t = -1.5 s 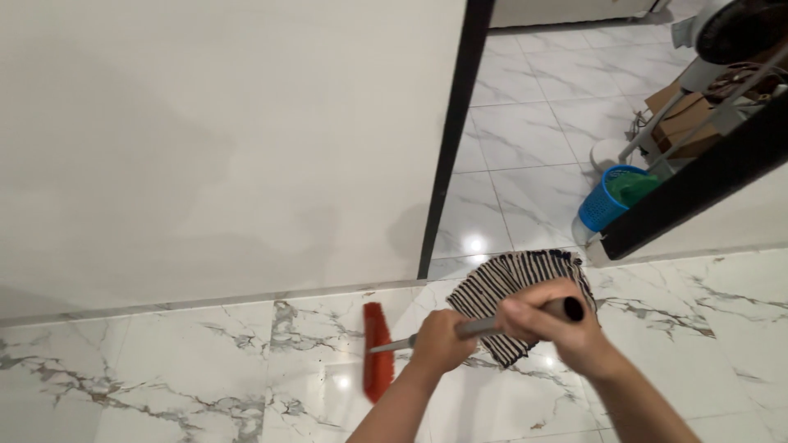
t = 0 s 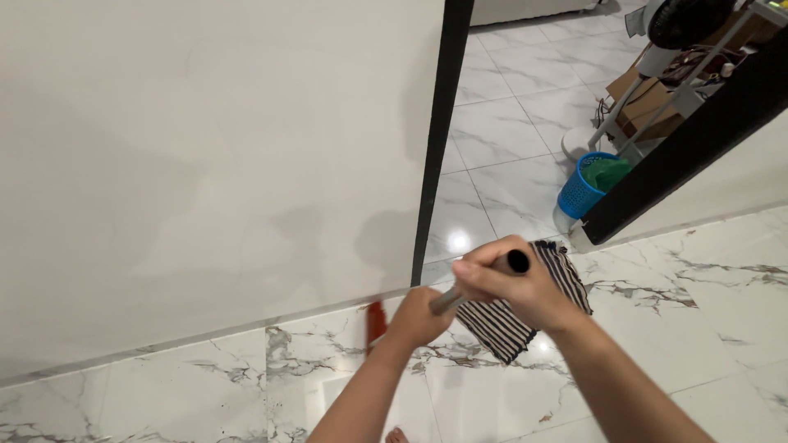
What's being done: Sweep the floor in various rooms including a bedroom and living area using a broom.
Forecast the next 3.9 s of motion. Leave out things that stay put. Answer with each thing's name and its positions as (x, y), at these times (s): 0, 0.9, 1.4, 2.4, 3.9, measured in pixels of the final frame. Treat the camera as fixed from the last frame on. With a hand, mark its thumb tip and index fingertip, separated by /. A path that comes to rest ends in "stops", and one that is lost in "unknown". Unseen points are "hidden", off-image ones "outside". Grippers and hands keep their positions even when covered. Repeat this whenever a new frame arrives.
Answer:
broom with red head and grey handle: (433, 305) (541, 255) (402, 315) (407, 340) (566, 244)
left hand: (456, 308)/(443, 318) (555, 266)/(539, 283) (421, 318)/(411, 326) (474, 318)/(470, 317) (538, 217)/(522, 211)
right hand: (460, 266)/(486, 299) (608, 141)/(631, 197) (427, 282)/(452, 316) (475, 283)/(491, 316) (558, 169)/(580, 185)

